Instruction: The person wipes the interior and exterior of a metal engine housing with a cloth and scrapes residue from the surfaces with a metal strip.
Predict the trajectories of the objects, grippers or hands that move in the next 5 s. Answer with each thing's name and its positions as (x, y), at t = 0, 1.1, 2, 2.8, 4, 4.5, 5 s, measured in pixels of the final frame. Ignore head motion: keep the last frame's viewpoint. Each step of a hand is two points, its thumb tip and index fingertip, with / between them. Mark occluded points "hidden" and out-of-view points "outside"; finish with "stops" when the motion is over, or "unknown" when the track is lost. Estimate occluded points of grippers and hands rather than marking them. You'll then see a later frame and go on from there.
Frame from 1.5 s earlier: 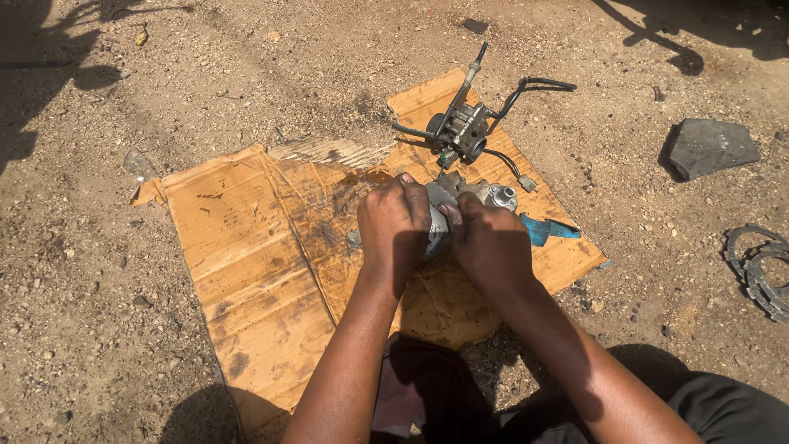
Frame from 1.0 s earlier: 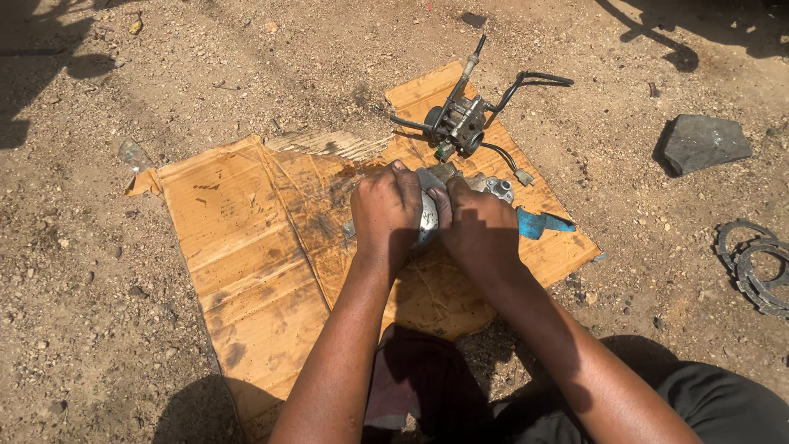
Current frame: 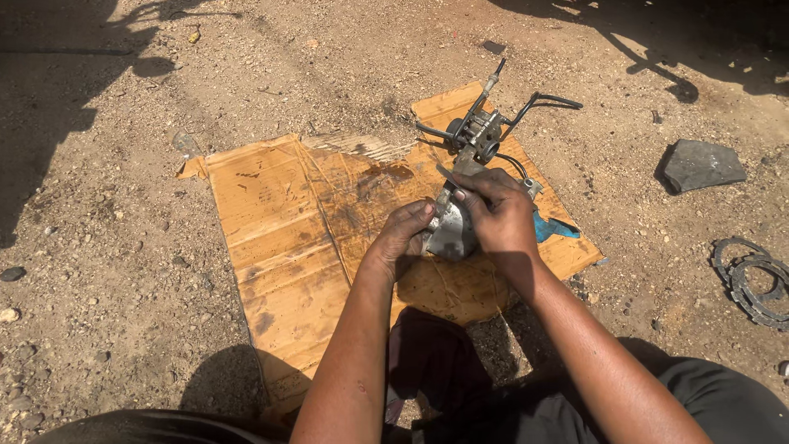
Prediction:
grey metal engine housing: (452, 217) (457, 209) stops
flat metal strip: (451, 178) (461, 178) (459, 183) (468, 188) (480, 180) (459, 205) (464, 195)
left hand: (430, 207)/(442, 210) (433, 192)/(437, 188) (432, 191)/(444, 191) (433, 188)/(445, 193) (433, 191)/(444, 191) (432, 190)/(445, 191) (429, 188)/(434, 185)
right hand: (463, 194)/(459, 177) (470, 190)/(468, 177) (470, 191)/(473, 180) (480, 196)/(474, 190) (487, 196)/(487, 180) (471, 217)/(466, 201) (504, 190)/(496, 176)

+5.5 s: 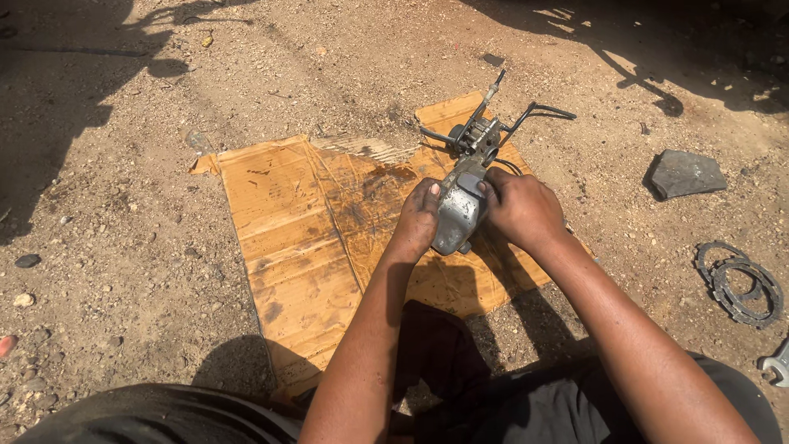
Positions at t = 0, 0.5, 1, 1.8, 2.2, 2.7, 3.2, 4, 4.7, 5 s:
grey metal engine housing: (459, 208) (459, 212) (465, 212) (469, 214) (466, 214) (470, 215) (448, 212) (437, 210) (409, 198) (450, 190)
flat metal strip: (470, 185) (473, 187) (473, 190) (477, 198) (473, 195) (474, 214) hidden hidden hidden (657, 185)
left hand: (436, 187)/(433, 182) (444, 187)/(448, 189) (453, 188)/(454, 194) (455, 186)/(458, 193) (453, 188)/(456, 188) (455, 186)/(457, 191) (419, 202)/(412, 204) (419, 203)/(412, 208) (388, 211)/(375, 206) (432, 189)/(422, 184)
right hand: (479, 187)/(486, 188) (473, 188)/(491, 199) (477, 189)/(491, 202) (498, 219)/(493, 208) (492, 220)/(489, 202) (489, 223)/(493, 207) outside/(766, 271) (752, 354)/(744, 361) unknown

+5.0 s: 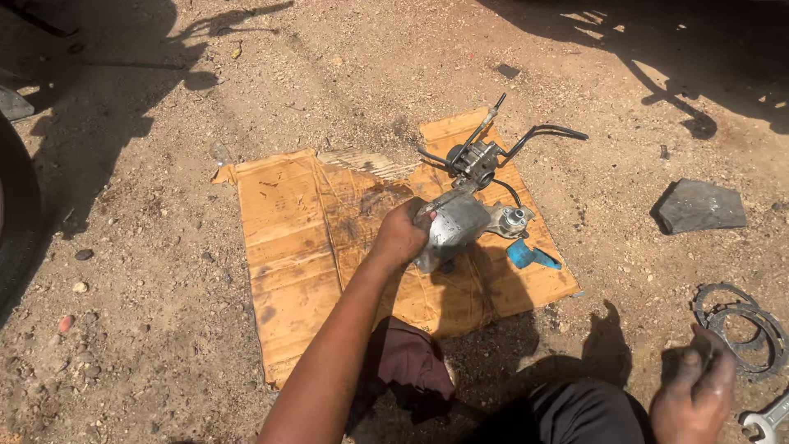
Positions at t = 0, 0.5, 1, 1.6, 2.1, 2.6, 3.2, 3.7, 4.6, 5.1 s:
grey metal engine housing: (450, 228) (412, 238) (382, 180) (376, 202) (376, 201) (378, 200) (380, 197) (385, 200) (385, 210) (387, 211)
flat metal strip: (708, 339) (448, 194) (385, 205) (381, 215) (375, 217) (379, 212) (419, 198) (423, 214) (395, 202) (398, 203)
left hand: (426, 222)/(421, 211) (380, 223)/(376, 235) (323, 154)/(348, 179) (338, 178)/(347, 206) (341, 180)/(354, 207) (345, 180)/(359, 207) (381, 190)/(381, 220) (388, 198)/(388, 225) (345, 186)/(363, 212) (367, 196)/(377, 219)
right hand: (718, 346)/(738, 341) (457, 214)/(468, 204) (400, 222)/(396, 205) (398, 228)/(385, 212) (399, 231)/(387, 217) (393, 235)/(387, 220) (424, 218)/(424, 210) (427, 230)/(430, 220) (402, 210)/(408, 212) (407, 208)/(411, 209)

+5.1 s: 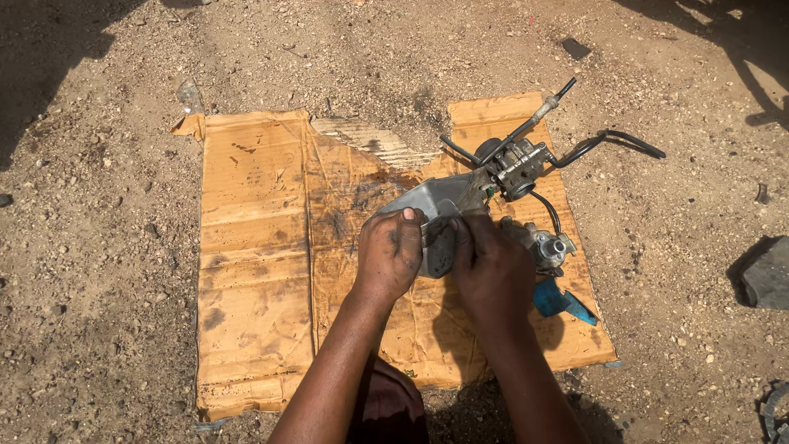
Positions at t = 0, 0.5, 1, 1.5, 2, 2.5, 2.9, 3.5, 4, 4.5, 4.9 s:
flat metal strip: (449, 212) (437, 228) (454, 225) (437, 234) (453, 213) (427, 225) (426, 230) (437, 217) (416, 221) stops
left hand: (412, 206)/(423, 230) (411, 210)/(417, 235) (405, 206)/(415, 230) (407, 208)/(414, 238) (397, 203)/(405, 231) (391, 200)/(400, 233) (394, 201)/(403, 232) (386, 197)/(395, 230) (383, 196)/(395, 229) (379, 199)/(394, 233) (377, 202)/(395, 235)
right hand: (462, 219)/(465, 219) (455, 230)/(458, 221) (453, 240)/(455, 233) (444, 241)/(441, 243) (465, 221)/(459, 238) (434, 232)/(434, 244) (436, 230)/(430, 250) (445, 220)/(443, 244) (424, 225)/(431, 247) (424, 229)/(426, 247) (420, 228)/(427, 239)

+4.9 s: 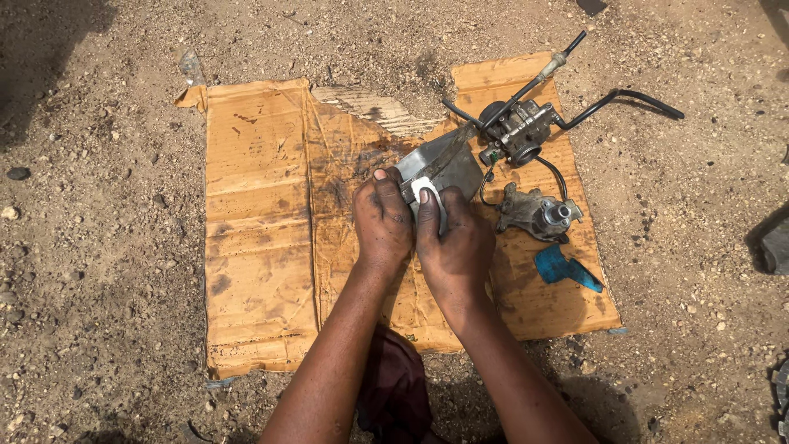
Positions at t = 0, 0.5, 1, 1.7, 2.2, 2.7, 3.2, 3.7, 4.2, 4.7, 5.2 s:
grey metal engine housing: (438, 176) (427, 182) (431, 177) (429, 174) (427, 176) (418, 179) (425, 177) (420, 180) (413, 182) (437, 182) (431, 182)
flat metal strip: (425, 192) (472, 165) (414, 194) (420, 185) (412, 196) (440, 172) (416, 214) (467, 168) (432, 187) (410, 210) (416, 199)
left hand: (382, 169)/(403, 203) (375, 168)/(392, 203) (376, 167)/(393, 202) (379, 165)/(397, 202) (384, 168)/(398, 199) (372, 167)/(393, 199) (374, 168)/(391, 204) (369, 176)/(391, 203) (354, 179)/(382, 197) (379, 170)/(394, 205) (377, 167)/(397, 202)
right hand: (427, 194)/(435, 206) (474, 172)/(460, 190) (423, 189)/(436, 218) (424, 188)/(434, 216) (416, 206)/(418, 223) (445, 192)/(445, 163) (418, 232)/(421, 209) (467, 185)/(469, 167) (435, 203)/(442, 195) (419, 227)/(424, 225) (438, 219)/(434, 208)

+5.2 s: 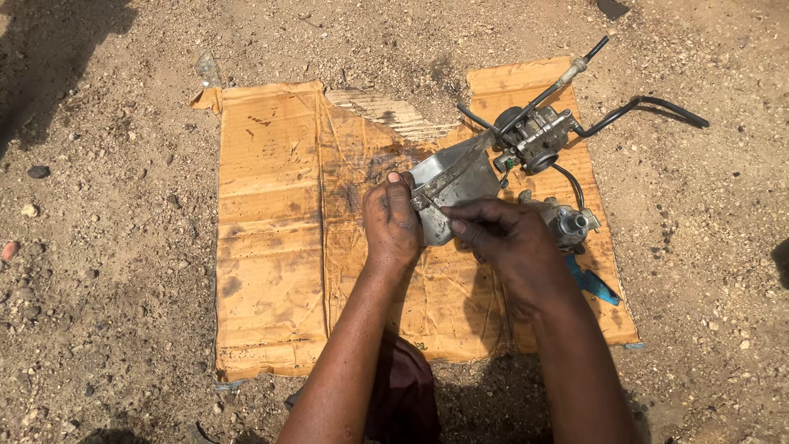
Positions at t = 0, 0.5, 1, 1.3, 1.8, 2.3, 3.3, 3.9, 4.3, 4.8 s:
grey metal engine housing: (450, 187) (451, 183) (448, 186) (442, 201) (435, 199) (447, 208) (448, 200) (463, 198) (464, 194) (462, 191)
flat metal strip: (434, 205) (433, 203) (433, 200) (440, 193) (431, 191) (452, 181) (451, 187) (442, 204) (438, 208) (438, 201)
left hand: (396, 172)/(415, 207) (384, 170)/(410, 200) (389, 166)/(408, 201) (389, 172)/(408, 197) (402, 151)/(409, 194) (418, 164)/(415, 191) (402, 166)/(414, 189) (421, 159)/(424, 203) (413, 168)/(419, 198) (413, 163)/(417, 187)
right hand: (457, 226)/(452, 214) (446, 229)/(435, 223) (441, 223)/(443, 209) (442, 213)/(446, 200) (439, 212)/(445, 199) (466, 203)/(469, 192) (464, 207)/(467, 202) (446, 220)/(449, 217) (444, 221)/(447, 217) (450, 215)/(455, 209)

